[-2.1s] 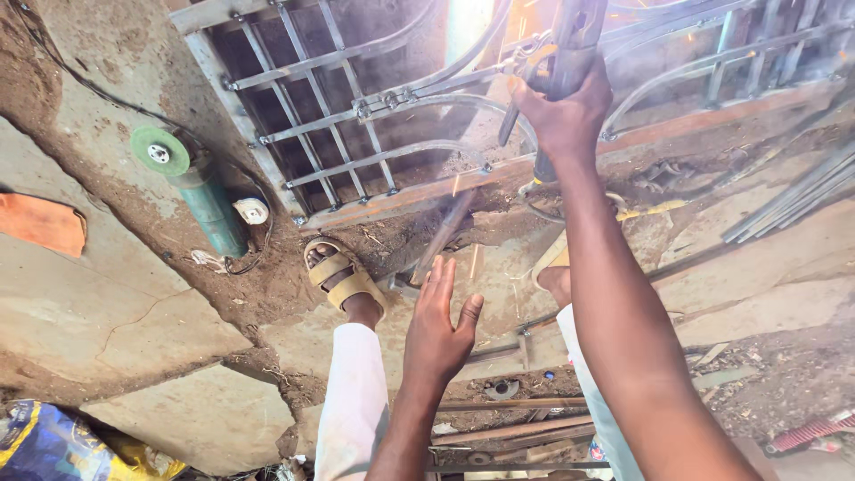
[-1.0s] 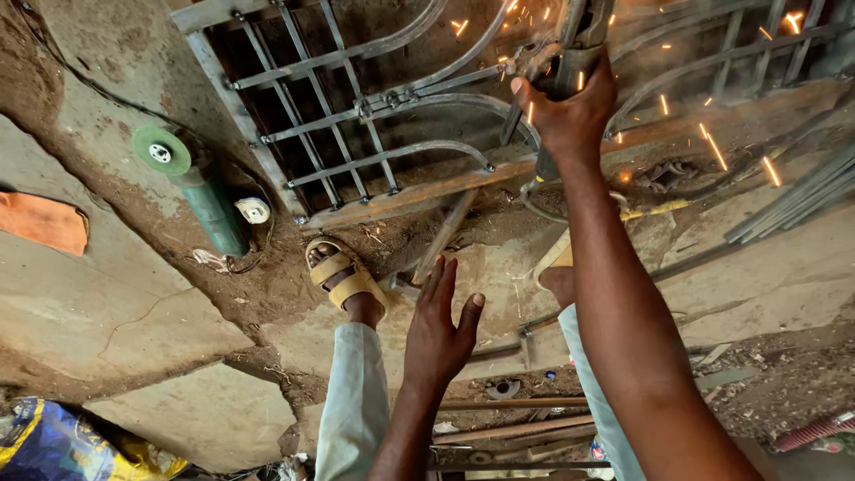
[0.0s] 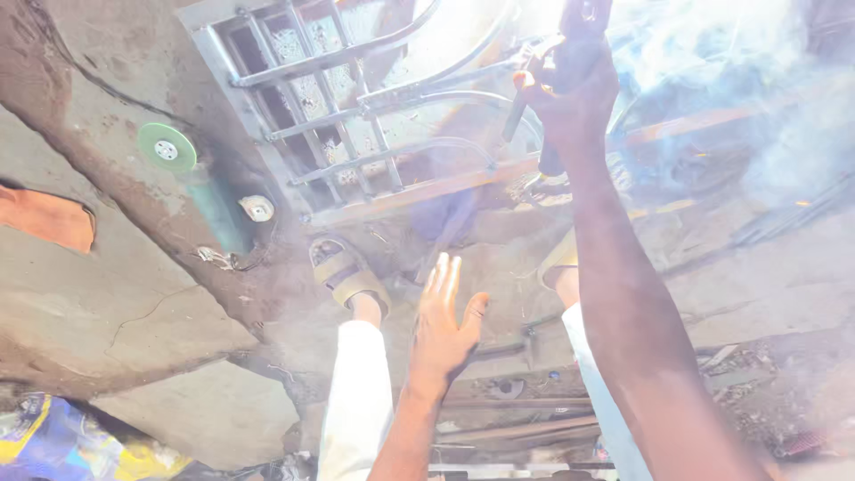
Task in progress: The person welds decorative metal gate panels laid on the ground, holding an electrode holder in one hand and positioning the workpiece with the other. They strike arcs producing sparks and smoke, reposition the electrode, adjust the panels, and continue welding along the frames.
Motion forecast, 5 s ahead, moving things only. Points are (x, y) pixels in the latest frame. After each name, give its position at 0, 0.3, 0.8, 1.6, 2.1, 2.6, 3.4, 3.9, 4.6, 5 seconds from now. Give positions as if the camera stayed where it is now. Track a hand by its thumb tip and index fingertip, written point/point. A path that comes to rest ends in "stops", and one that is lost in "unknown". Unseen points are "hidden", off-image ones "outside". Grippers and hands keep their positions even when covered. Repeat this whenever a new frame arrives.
welding electrode holder: (577, 59) (625, 60) (634, 39) (628, 37) (629, 36) (696, 61) outside (739, 217) (775, 99) (735, 92)
left hand: (486, 293)/(455, 255) (479, 296)/(451, 256) (480, 296)/(452, 258) (482, 296)/(453, 261) (484, 297)/(453, 259) (479, 298)/(454, 260) (579, 353)/(552, 324) (641, 300)/(612, 266) (706, 157)/(706, 134) (683, 152)/(686, 123)
right hand: (519, 72)/(558, 49) (567, 59)/(618, 27) (580, 38)/(621, 22) (582, 42)/(620, 25) (588, 31)/(631, 13) (641, 57)/(689, 41) (846, 271)/outside (735, 251)/(772, 201) (717, 133)/(758, 94) (680, 122)/(734, 91)

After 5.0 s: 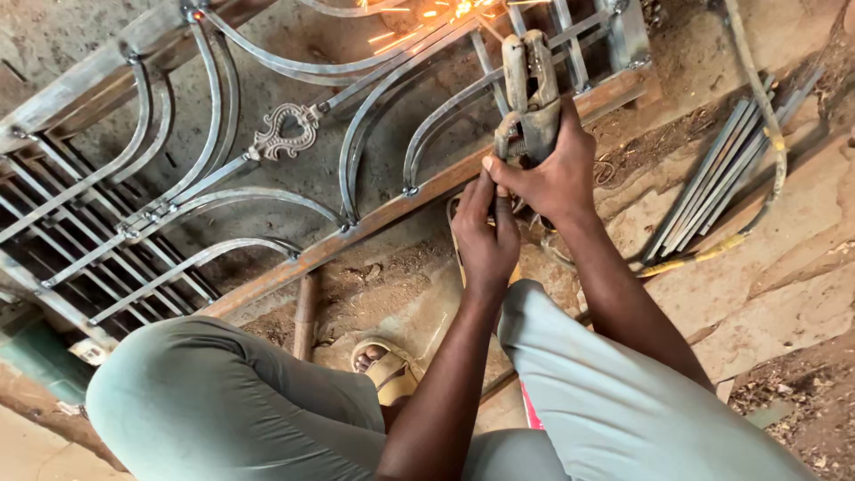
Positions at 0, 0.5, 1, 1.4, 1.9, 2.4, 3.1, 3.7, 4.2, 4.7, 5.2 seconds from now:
welding electrode holder: (534, 114) (538, 108) (539, 103) (552, 112) (542, 113) (539, 108) (530, 111) (520, 107) (516, 107) (514, 104) (518, 110)
right hand: (492, 158)/(537, 113) (495, 157)/(566, 90) (499, 159)/(569, 95) (501, 157)/(544, 114) (498, 162)/(548, 115) (499, 160)/(552, 103) (490, 161)/(541, 98) (481, 159)/(525, 99) (474, 157)/(509, 107) (475, 158)/(512, 105) (486, 162)/(518, 114)

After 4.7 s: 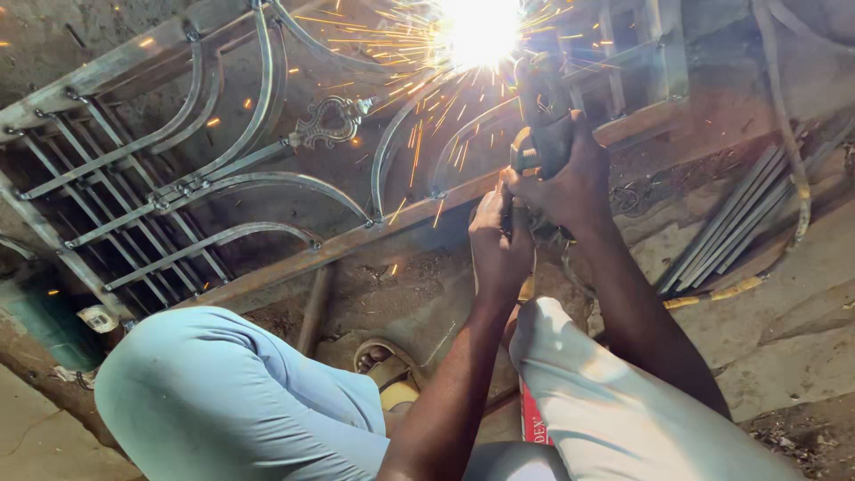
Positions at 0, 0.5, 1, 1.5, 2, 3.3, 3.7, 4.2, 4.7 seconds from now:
welding electrode holder: (548, 123) (551, 130) (550, 127) (551, 125) (550, 125) (524, 130) (523, 126) stops
left hand: (520, 196)/(525, 179) (524, 195)/(514, 165) (524, 196)/(513, 162) (524, 193)/(525, 169) (523, 197)/(525, 177) (504, 203)/(499, 177) (501, 195)/(492, 166) (505, 197)/(504, 174) (502, 190)/(490, 158)
right hand: (503, 172)/(545, 124) (513, 177)/(550, 134) (509, 176)/(551, 132) (509, 173)/(555, 128) (508, 174)/(550, 121) (489, 183)/(530, 121) (489, 178)/(528, 121) (490, 178)/(538, 116) (493, 179)/(527, 126)

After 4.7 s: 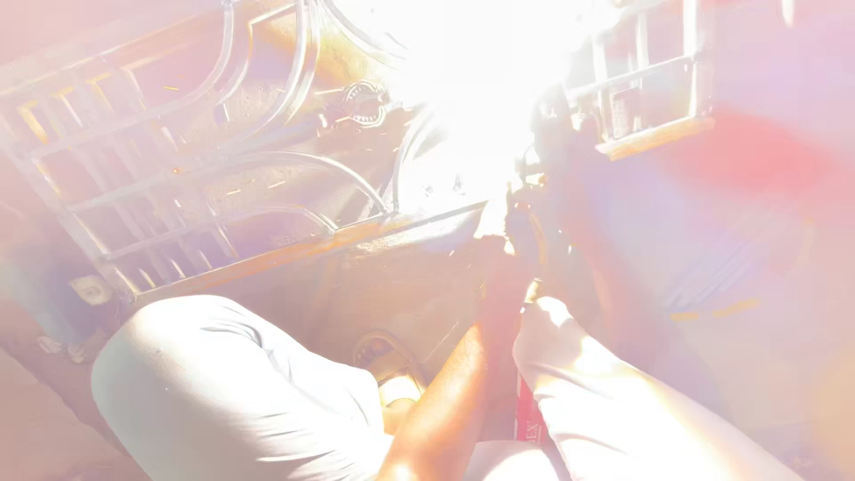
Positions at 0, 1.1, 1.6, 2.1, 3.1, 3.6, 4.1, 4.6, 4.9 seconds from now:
welding electrode holder: (550, 127) (534, 120) (536, 115) (536, 115) (599, 8) (561, 1) (557, 1) outside outside
left hand: (523, 191)/(513, 158) (513, 183)/(506, 157) (514, 192)/(503, 152) (513, 189)/(505, 162) (540, 81)/(536, 28) (508, 81)/(511, 24) (511, 53)/(512, 5) (514, 41)/outside (548, 118)/(556, 46)
right hand: (510, 180)/(548, 130) (500, 173)/(544, 117) (508, 172)/(555, 110) (501, 165)/(547, 109) (548, 29)/(571, 31) (515, 22)/(539, 8) (515, 2)/outside outside (568, 55)/(617, 10)

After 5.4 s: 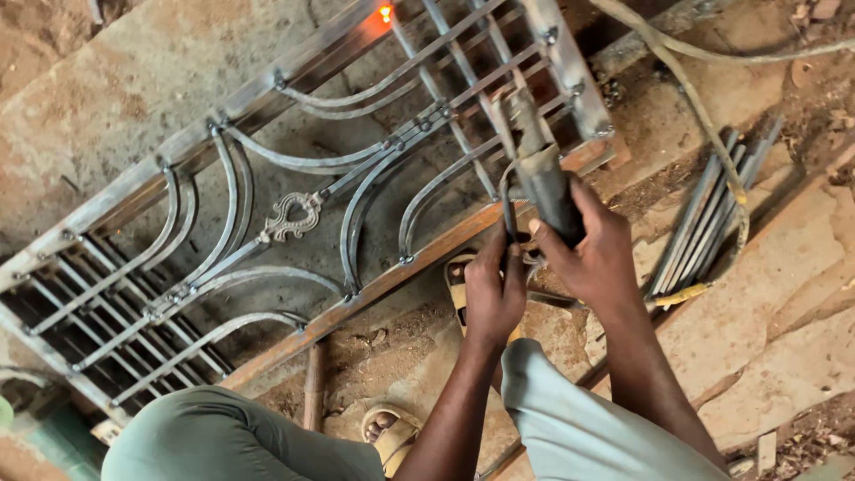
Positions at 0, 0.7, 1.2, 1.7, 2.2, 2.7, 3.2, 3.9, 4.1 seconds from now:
welding electrode holder: (540, 171) (461, 110) outside outside outside outside outside outside outside
left hand: (516, 247)/(510, 220) (492, 195)/(459, 152) (572, 131)/(523, 74) (565, 102)/(508, 51) (563, 101)/(512, 45) (562, 90)/(510, 42) (559, 86)/(501, 44) stops
right hand: (536, 224)/(558, 177) (487, 156)/(503, 93) (530, 71)/outside (509, 44)/outside (514, 33)/outside (512, 38)/outside (507, 29)/outside (508, 32)/outside (503, 29)/outside

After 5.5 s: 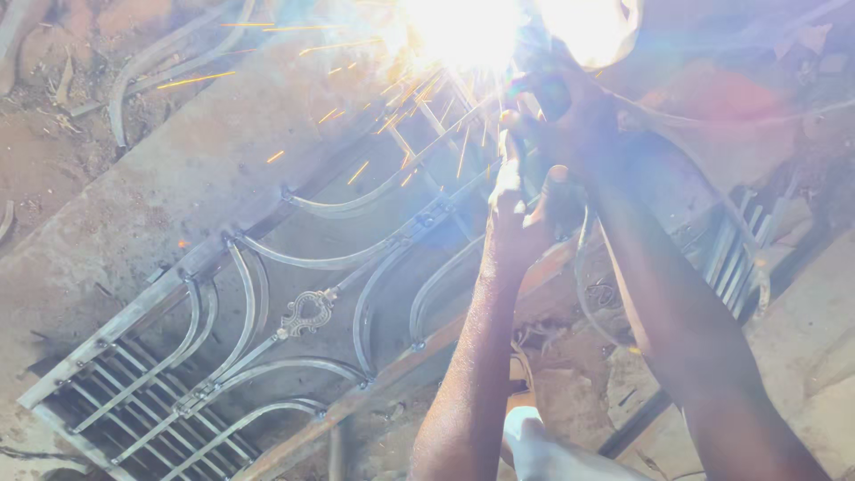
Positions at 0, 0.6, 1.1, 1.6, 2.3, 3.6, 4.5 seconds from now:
right hand: (503, 112)/(524, 63) (504, 114)/(563, 27) (505, 109)/(562, 20) (504, 107)/(566, 12) (505, 121)/(537, 48) (498, 112)/(550, 23) (492, 114)/(547, 20)

